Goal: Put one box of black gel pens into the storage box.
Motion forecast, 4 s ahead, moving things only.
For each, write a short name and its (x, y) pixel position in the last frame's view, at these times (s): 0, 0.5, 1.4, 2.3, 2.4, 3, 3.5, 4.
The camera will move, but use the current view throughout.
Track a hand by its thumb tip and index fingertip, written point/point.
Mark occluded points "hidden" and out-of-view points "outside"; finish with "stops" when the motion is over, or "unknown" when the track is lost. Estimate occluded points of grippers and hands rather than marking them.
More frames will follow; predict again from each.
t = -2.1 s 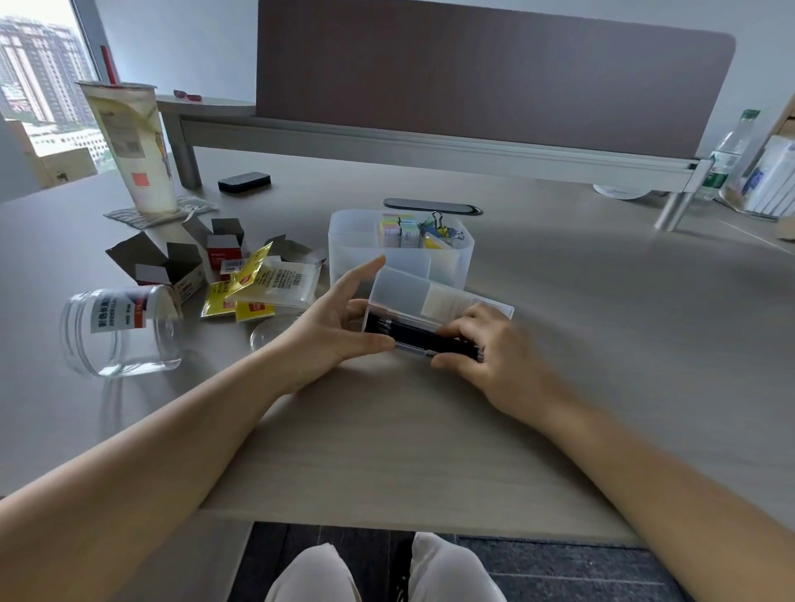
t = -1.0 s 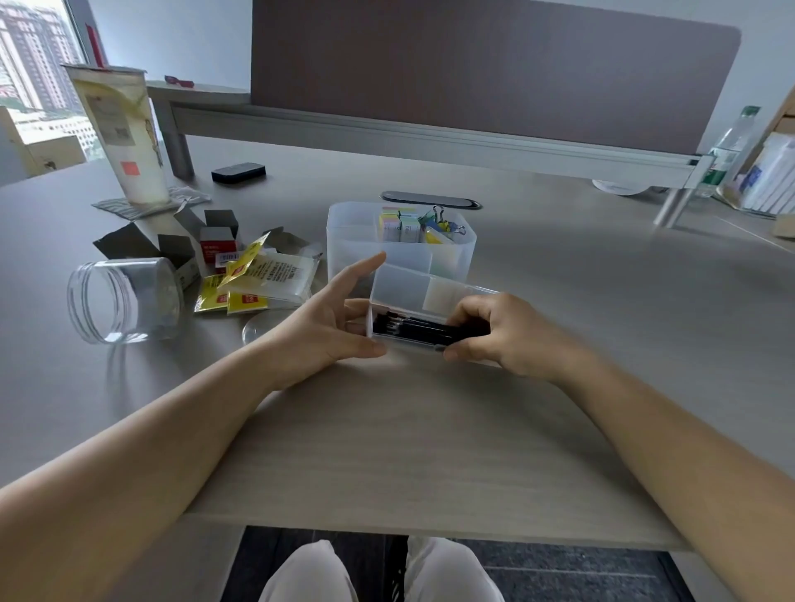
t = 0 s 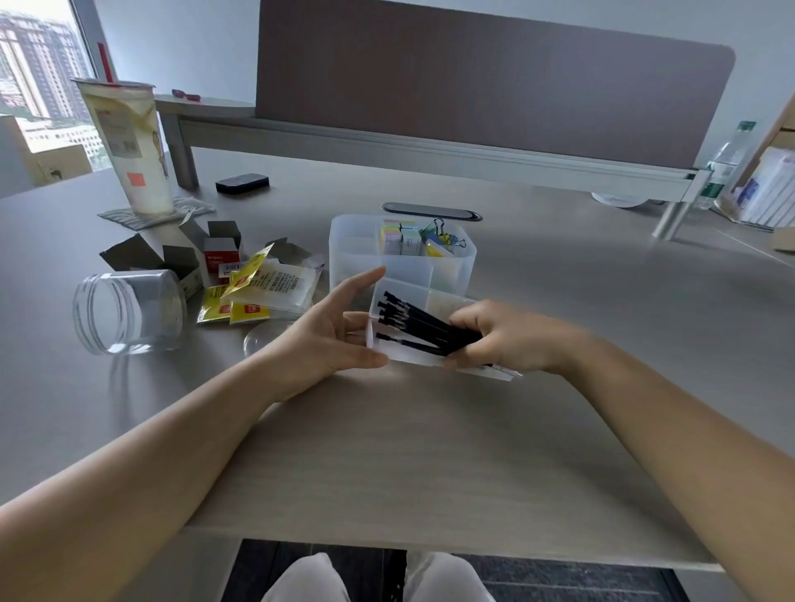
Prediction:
clear plastic pen case: (432, 328) (431, 337) (287, 211) (274, 197) (273, 197) (248, 190) (205, 211) (43, 274)
bundle of black gel pens: (432, 329) (453, 289) (402, 119) (356, 210) (355, 215) (353, 221) stops
left hand: (379, 359)/(393, 266) (380, 356)/(395, 264) (196, 217)/(197, 133) (228, 202)/(202, 130) (225, 201)/(202, 132) (192, 182)/(165, 135) (125, 226)/(64, 175) outside
right hand: (439, 361)/(452, 358) (446, 320)/(455, 322) (370, 117)/(370, 149) (330, 221)/(354, 216) (328, 221)/(340, 204) (326, 226)/(353, 151) (294, 288)/(300, 237) (236, 369)/(266, 309)

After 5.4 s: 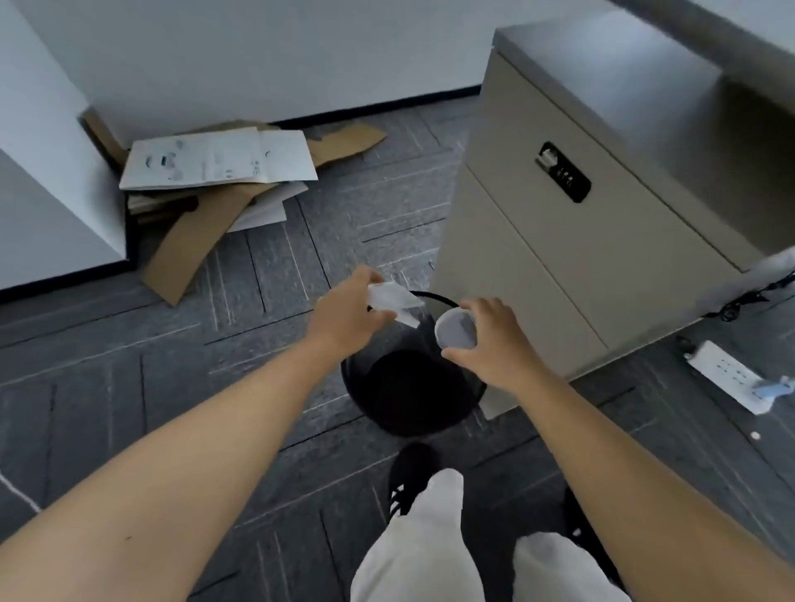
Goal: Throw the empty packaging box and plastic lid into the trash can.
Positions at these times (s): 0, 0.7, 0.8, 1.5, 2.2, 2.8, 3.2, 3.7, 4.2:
clear plastic pen case: (395, 300) (412, 379) stops
round clear plastic lid: (456, 330) (387, 400) (387, 400) (387, 400) (387, 400) (387, 400) (387, 400) (387, 400) hidden
clear plastic jar: outside outside outside outside outside outside (520, 99) (413, 305) (430, 405)
bunch of yellow and clear wrappers: outside outside outside outside outside outside outside (478, 301) (418, 364)
left hand: (392, 306)/(377, 277) (393, 300)/(388, 271) (399, 281)/(396, 247) outside outside outside (581, 89)/(558, 34) (415, 303)/(408, 288) (406, 349)/(398, 325)
right hand: (439, 348)/(460, 300) (474, 318)/(485, 296) (502, 302)/(508, 270) outside outside unknown

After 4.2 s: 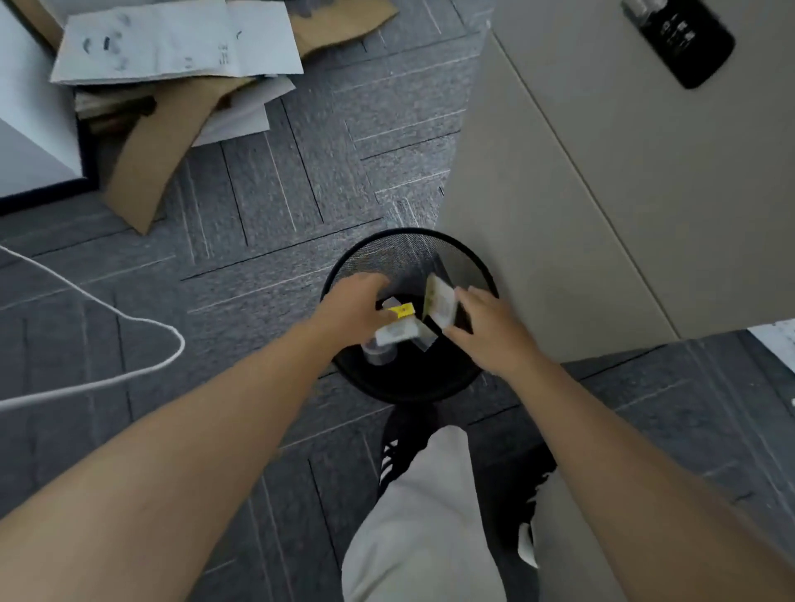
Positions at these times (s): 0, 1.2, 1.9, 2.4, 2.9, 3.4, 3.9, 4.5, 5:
bunch of yellow and clear wrappers: (416, 317) (410, 331) stops
single yellow and clear wrapper: outside outside outside outside (380, 272) (391, 338) stops
flat red and white barcode box: hidden hidden hidden hidden (517, 330) (438, 314) hidden hidden hidden

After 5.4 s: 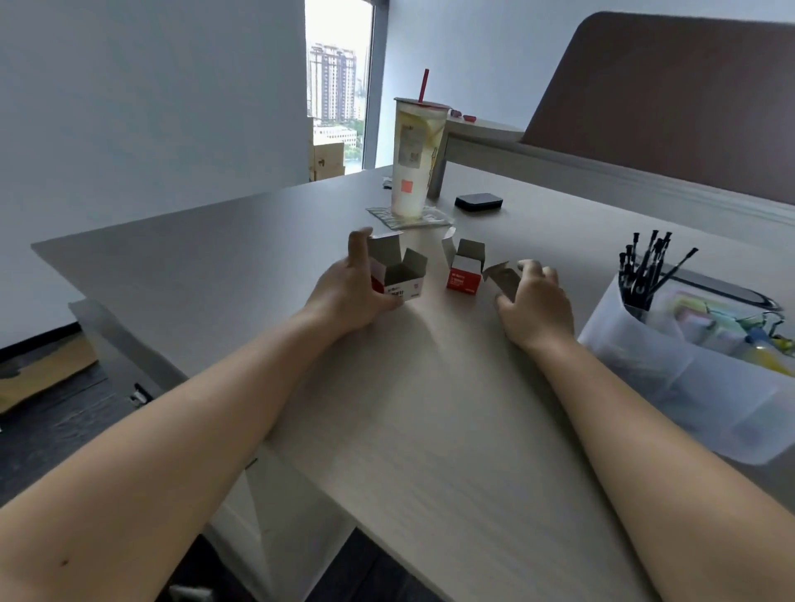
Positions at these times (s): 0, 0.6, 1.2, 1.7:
larger open red and white carton: (396, 272) (359, 269) (205, 299) outside
small open red carton: (466, 268) (460, 251) (341, 304) (0, 580)
flattened gray cardboard carton: (506, 278) (464, 269) (349, 266) outside
left hand: (406, 294)/(377, 223) (365, 295)/(336, 226) (225, 334)/(165, 241) outside
right hand: (500, 291)/(520, 262) (449, 286)/(468, 251) (333, 297)/(349, 254) outside

